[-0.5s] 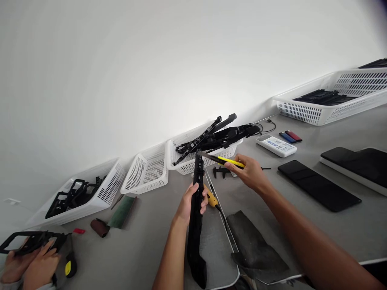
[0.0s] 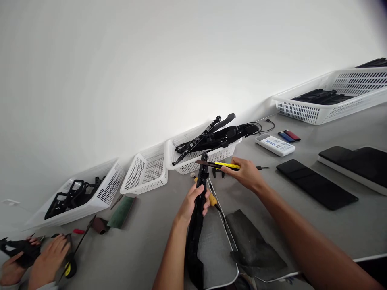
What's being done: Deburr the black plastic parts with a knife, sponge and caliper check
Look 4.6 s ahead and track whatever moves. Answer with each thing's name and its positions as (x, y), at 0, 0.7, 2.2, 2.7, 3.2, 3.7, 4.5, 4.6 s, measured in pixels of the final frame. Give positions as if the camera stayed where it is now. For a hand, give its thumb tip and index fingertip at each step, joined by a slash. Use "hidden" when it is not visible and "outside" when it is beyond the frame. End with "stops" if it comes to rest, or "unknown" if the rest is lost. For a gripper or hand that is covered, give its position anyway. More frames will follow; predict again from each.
yellow utility knife: (220, 164) (221, 162) (213, 173) (219, 163) (220, 162) (226, 155) (220, 163) (215, 170)
left hand: (204, 185)/(205, 189) (205, 185)/(206, 189) (198, 180)/(209, 181) (198, 181)/(207, 187) (206, 188)/(208, 183) (208, 192)/(209, 180) stops
right hand: (221, 165)/(236, 171) (223, 162)/(237, 169) (215, 175)/(223, 177) (222, 163)/(230, 171) (222, 162)/(233, 172) (229, 155)/(239, 167) (222, 163)/(233, 173) (218, 168)/(229, 176)

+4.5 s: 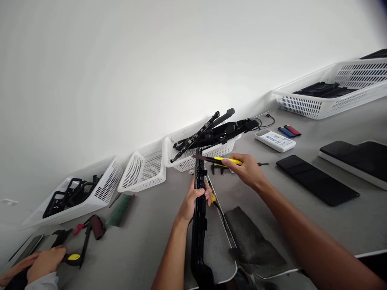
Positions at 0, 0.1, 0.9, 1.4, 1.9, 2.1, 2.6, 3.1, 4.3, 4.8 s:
long black plastic part: (199, 216) (199, 216) (197, 216) (197, 217) (195, 211) (197, 203) (201, 185) (201, 183) stops
yellow utility knife: (218, 160) (213, 167) (217, 159) (218, 161) (212, 170) (212, 167) (219, 157) stops
left hand: (206, 189)/(207, 179) (206, 189)/(207, 178) (202, 186)/(205, 180) (204, 186)/(206, 179) (195, 181)/(197, 173) (199, 182)/(200, 171) (206, 188)/(201, 167) (206, 188)/(201, 167) (204, 186)/(199, 167) (206, 184)/(206, 176)
right hand: (220, 160)/(232, 170) (216, 165)/(228, 173) (221, 159)/(229, 168) (220, 159)/(231, 169) (215, 169)/(225, 176) (214, 166)/(223, 174) (222, 156)/(229, 167) (224, 157)/(232, 167) stops

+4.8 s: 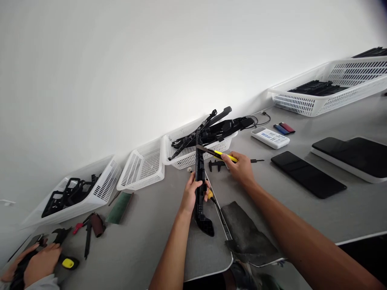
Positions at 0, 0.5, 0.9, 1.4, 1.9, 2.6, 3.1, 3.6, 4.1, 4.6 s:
long black plastic part: (200, 177) (200, 178) (198, 175) (197, 171) (200, 164) stops
yellow utility knife: (218, 154) (218, 157) (214, 163) (213, 162) (217, 159) (217, 158) (214, 160) (212, 167) (210, 164) (217, 158)
right hand: (223, 154)/(230, 165) (221, 157)/(229, 167) (217, 160)/(229, 170) (216, 159)/(227, 169) (219, 156)/(231, 167) (221, 155)/(232, 166) (216, 159)/(229, 169) (214, 163)/(228, 171) (214, 160)/(227, 170) (218, 158)/(229, 168)

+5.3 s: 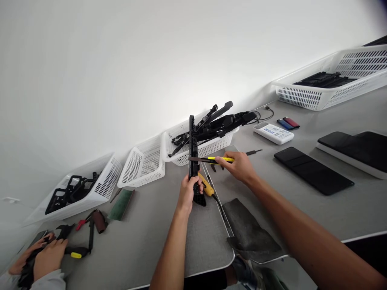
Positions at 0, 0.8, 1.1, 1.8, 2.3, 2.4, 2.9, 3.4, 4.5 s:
long black plastic part: (194, 158) (193, 158) (192, 157) (191, 155) (192, 153) (191, 153) (193, 150) (193, 149) (190, 148)
yellow utility knife: (212, 160) (215, 157) (209, 165) (211, 159) (210, 162) (207, 168) (204, 169) (206, 163) (205, 166)
left hand: (200, 176)/(200, 176) (199, 175)/(200, 174) (198, 174)/(199, 172) (198, 176)/(199, 173) (187, 168)/(195, 172) (182, 168)/(193, 174) (181, 168)/(190, 172) (185, 169)/(192, 171) (178, 171)/(190, 168)
right hand: (214, 158)/(226, 167) (217, 157)/(228, 165) (212, 162)/(225, 169) (215, 157)/(226, 166) (214, 159)/(225, 167) (210, 163)/(222, 171) (207, 165)/(219, 173) (210, 161)/(223, 170) (210, 163)/(221, 171)

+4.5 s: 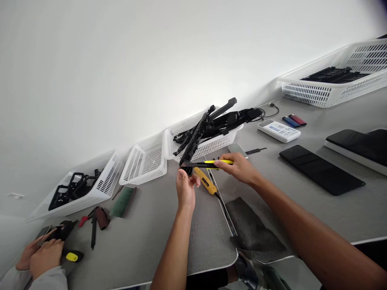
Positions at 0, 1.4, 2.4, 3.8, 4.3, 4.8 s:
long black plastic part: (192, 145) (191, 146) (197, 150) (201, 155) (198, 156) (202, 158)
left hand: (181, 168)/(192, 166) (177, 177)/(178, 159) (194, 181)/(187, 160) (194, 168)/(196, 161) (195, 171)/(195, 160) (203, 179)/(201, 160)

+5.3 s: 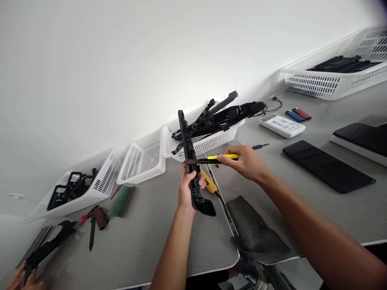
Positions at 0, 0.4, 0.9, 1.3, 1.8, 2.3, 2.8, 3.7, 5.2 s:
long black plastic part: (191, 161) (192, 162) (196, 173) (199, 178) (200, 178) (201, 185) (200, 188) (202, 202) (203, 214)
left hand: (197, 171)/(195, 167) (198, 172)/(198, 170) (195, 168)/(205, 176) (199, 167)/(205, 174) (199, 166)/(207, 167) (202, 167)/(206, 169) (201, 170)/(202, 169) (196, 164)/(205, 179) (193, 164)/(206, 175)

